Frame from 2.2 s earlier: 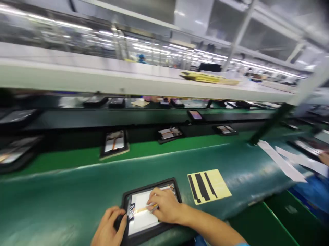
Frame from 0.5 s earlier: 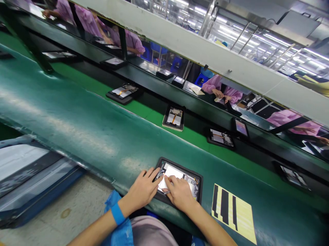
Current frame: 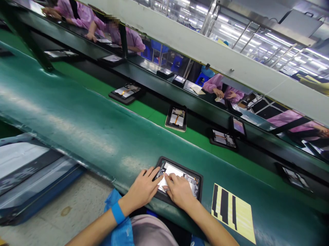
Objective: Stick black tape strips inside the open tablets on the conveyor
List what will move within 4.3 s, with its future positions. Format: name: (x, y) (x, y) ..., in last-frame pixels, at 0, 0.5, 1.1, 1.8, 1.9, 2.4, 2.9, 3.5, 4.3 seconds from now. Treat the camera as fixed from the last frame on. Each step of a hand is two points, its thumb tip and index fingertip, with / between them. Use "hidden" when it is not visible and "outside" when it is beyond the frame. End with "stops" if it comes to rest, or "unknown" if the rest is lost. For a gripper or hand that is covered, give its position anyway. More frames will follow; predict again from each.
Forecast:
left hand: (157, 184)/(164, 176) (159, 184)/(165, 175) (159, 185)/(165, 175) (159, 185)/(164, 175) (159, 184)/(164, 176) (159, 181)/(164, 176) (156, 187)/(165, 175) (157, 188)/(165, 175) (182, 200)/(187, 190)
right hand: (165, 187)/(165, 175) (165, 188)/(165, 175) (164, 190)/(164, 175) (168, 188)/(166, 176) (168, 189)/(165, 176) (167, 190)/(164, 177) (166, 193)/(165, 177) (166, 174)/(167, 175) (232, 195)/(229, 197)

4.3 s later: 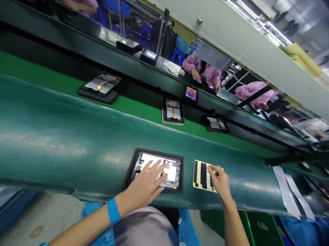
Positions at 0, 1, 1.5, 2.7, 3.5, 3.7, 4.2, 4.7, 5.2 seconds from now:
small black tape strip: hidden hidden hidden hidden (202, 162) (208, 162) (164, 173) (142, 167) (143, 165)
left hand: (163, 187)/(168, 176) (196, 182)/(197, 169) (195, 182)/(197, 169) (195, 183)/(196, 169) (195, 183)/(196, 170) (196, 182)/(197, 169) (156, 197)/(158, 192) (132, 186)/(137, 177) (138, 185)/(142, 170)
right hand: (209, 167)/(207, 169) (199, 161)/(197, 161) (199, 161)/(196, 162) (199, 161)/(197, 162) (203, 160)/(201, 162) (209, 160)/(206, 162) (167, 169)/(166, 171) (142, 167)/(143, 169) (145, 164)/(145, 166)

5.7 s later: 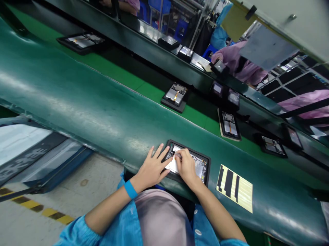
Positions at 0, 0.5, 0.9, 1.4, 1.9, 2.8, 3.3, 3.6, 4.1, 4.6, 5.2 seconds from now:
open tablet in black tray: (186, 163) (188, 163) (221, 123) (242, 133) stops
open tablet in pale-edged black tray: (229, 124) (229, 124) (229, 124) (244, 128) (247, 126) (173, 160) (187, 154) (186, 155) (183, 156) stops
left hand: (169, 170)/(174, 157) (163, 157)/(166, 146) (158, 158)/(162, 149) (157, 157)/(161, 150) (157, 157)/(160, 151) (148, 160)/(149, 151) (152, 162)/(153, 154) (166, 176)/(161, 183) (161, 155)/(159, 157) (164, 151)/(164, 151) (168, 153)/(167, 153)
right hand: (178, 154)/(176, 155) (176, 179)/(179, 179) (203, 132)/(204, 131) (227, 135)/(230, 135) (242, 137)/(241, 137) (190, 182)/(186, 181) (178, 194)/(172, 182) (203, 147)/(203, 141) (204, 157)/(206, 157) (183, 164)/(181, 158) (173, 162)/(172, 153)

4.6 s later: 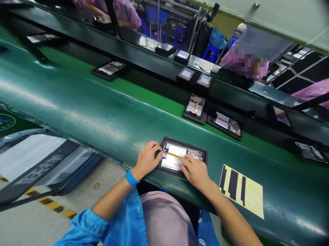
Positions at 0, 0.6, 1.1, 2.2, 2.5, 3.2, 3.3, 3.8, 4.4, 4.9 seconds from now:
left hand: (160, 152)/(162, 152) (166, 154)/(165, 154) (162, 162)/(168, 155) stops
right hand: (181, 164)/(179, 158) (171, 162)/(170, 154) (170, 163)/(169, 154) (169, 165)/(169, 154) (170, 165)/(168, 155) (168, 167)/(166, 157) (168, 167)/(166, 156) (169, 155)/(168, 153) stops

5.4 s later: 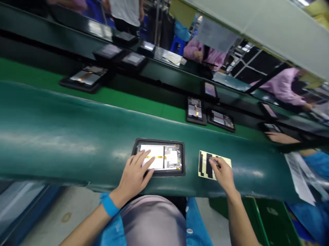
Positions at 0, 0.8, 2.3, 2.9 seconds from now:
small black tape strip: hidden (201, 173) (160, 162) (143, 158)
left hand: (152, 168)/(156, 159) (198, 190)/(203, 177) (165, 192)/(168, 188) (139, 175)/(143, 165)
right hand: (211, 161)/(210, 161) (207, 175)/(203, 174) (162, 161)/(160, 161) (145, 156)/(146, 157)

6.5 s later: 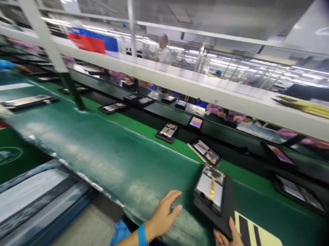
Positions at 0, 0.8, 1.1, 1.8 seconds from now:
open tablet on black foam pad: (212, 191) (187, 192) (190, 200) (193, 201)
left hand: (179, 207)/(182, 195) (165, 191)/(167, 183) (167, 191)/(170, 188) (175, 189)/(174, 191)
right hand: (226, 219)/(217, 224) (202, 185)/(200, 177) (205, 189)/(204, 185) (185, 194)/(183, 194)

